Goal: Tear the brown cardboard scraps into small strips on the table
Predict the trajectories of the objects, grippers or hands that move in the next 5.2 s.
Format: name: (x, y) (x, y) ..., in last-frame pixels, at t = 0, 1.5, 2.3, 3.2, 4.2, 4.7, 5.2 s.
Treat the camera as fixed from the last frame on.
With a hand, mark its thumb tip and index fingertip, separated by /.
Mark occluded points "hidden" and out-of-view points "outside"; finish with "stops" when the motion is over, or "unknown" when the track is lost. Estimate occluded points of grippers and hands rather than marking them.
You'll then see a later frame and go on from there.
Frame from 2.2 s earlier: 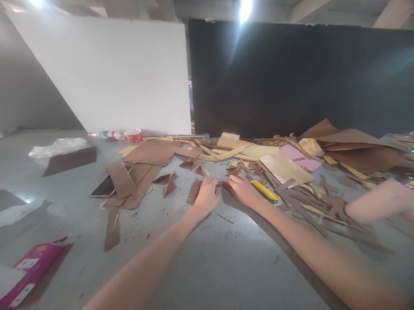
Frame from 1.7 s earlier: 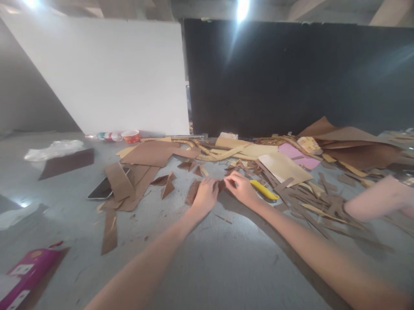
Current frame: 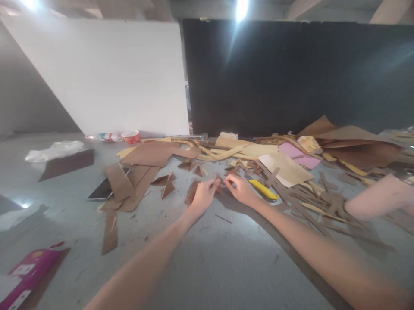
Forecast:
left hand: (219, 180)/(220, 192) (215, 180)/(219, 186) (218, 179)/(218, 184) (220, 183)/(221, 188) (219, 182)/(220, 188) (221, 184)/(221, 192) (221, 185)/(222, 191)
right hand: (224, 181)/(226, 188) (225, 185)/(217, 188) (226, 187)/(220, 192) (222, 184)/(227, 191) (221, 184)/(226, 194) (223, 182)/(229, 191) (223, 181)/(223, 185)

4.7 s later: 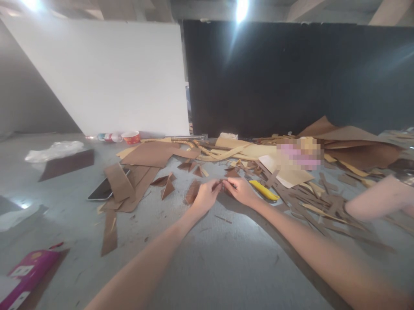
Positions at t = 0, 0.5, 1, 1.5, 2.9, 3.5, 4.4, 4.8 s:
left hand: (221, 184)/(221, 192) (221, 185)/(222, 191) (211, 188)/(217, 177) (211, 191)/(220, 183) (216, 185)/(219, 179) stops
right hand: (223, 182)/(229, 191) (223, 181)/(223, 185) (225, 180)/(225, 183) (224, 181)/(223, 183) (226, 176)/(225, 177) (227, 176)/(224, 176) (227, 177)/(225, 178) (227, 178)/(226, 180)

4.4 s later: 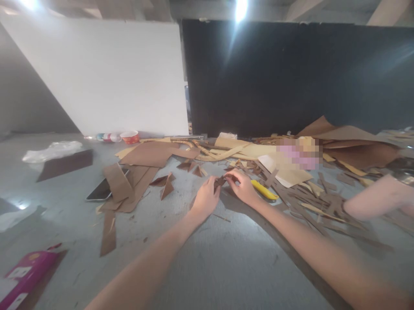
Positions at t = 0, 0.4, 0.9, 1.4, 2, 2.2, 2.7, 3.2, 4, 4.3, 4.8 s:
right hand: (227, 177)/(224, 178) (226, 178)/(225, 180) (227, 176)/(225, 176) (225, 178)/(224, 179) (227, 176)/(223, 177) (228, 176)/(223, 172) (228, 177)/(222, 173) (226, 180)/(221, 169) (226, 177)/(226, 183) stops

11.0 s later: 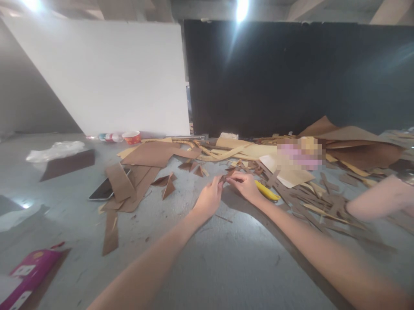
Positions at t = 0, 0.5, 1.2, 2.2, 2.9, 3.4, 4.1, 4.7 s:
small folded brown cardboard piece: (224, 179) (223, 179) (223, 180) (224, 180) (222, 182) (216, 188) (219, 185) (222, 185)
tan folded cardboard scrap: (200, 171) (200, 171) (200, 171) (200, 171) (200, 171) (204, 174) (209, 178) (207, 177)
left hand: (220, 184)/(224, 178) (219, 183)/(223, 178) (219, 182)/(223, 178) (220, 183)/(224, 179) (212, 182)/(216, 176) (204, 182)/(207, 174) (218, 182)/(218, 175) (220, 182)/(218, 186)

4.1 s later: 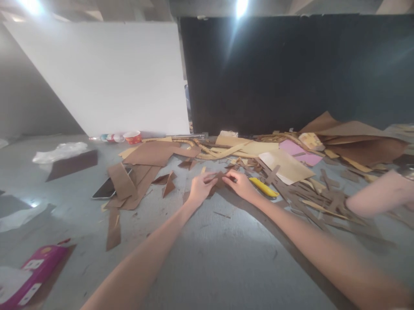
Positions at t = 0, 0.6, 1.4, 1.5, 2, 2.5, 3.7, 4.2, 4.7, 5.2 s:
small folded brown cardboard piece: (219, 183) (221, 183) (223, 177) (224, 174) (222, 182) stops
tan folded cardboard scrap: (208, 177) (206, 175) (207, 174) (208, 176) (212, 175) (211, 175) (199, 179) stops
left hand: (217, 180)/(217, 173) (219, 180)/(217, 184) (217, 180)/(214, 178) (210, 177)/(208, 173) (219, 178)/(218, 171) (216, 176)/(214, 173) (225, 186)/(221, 187) (224, 184)/(223, 189) stops
right hand: (223, 178)/(227, 184) (223, 177)/(228, 185) (229, 170)/(234, 182) (229, 170)/(232, 181) (224, 177)/(222, 176) (221, 185)/(218, 182) (223, 179)/(224, 176) (223, 179)/(225, 178) (222, 179)/(224, 182) (223, 178)/(228, 184)

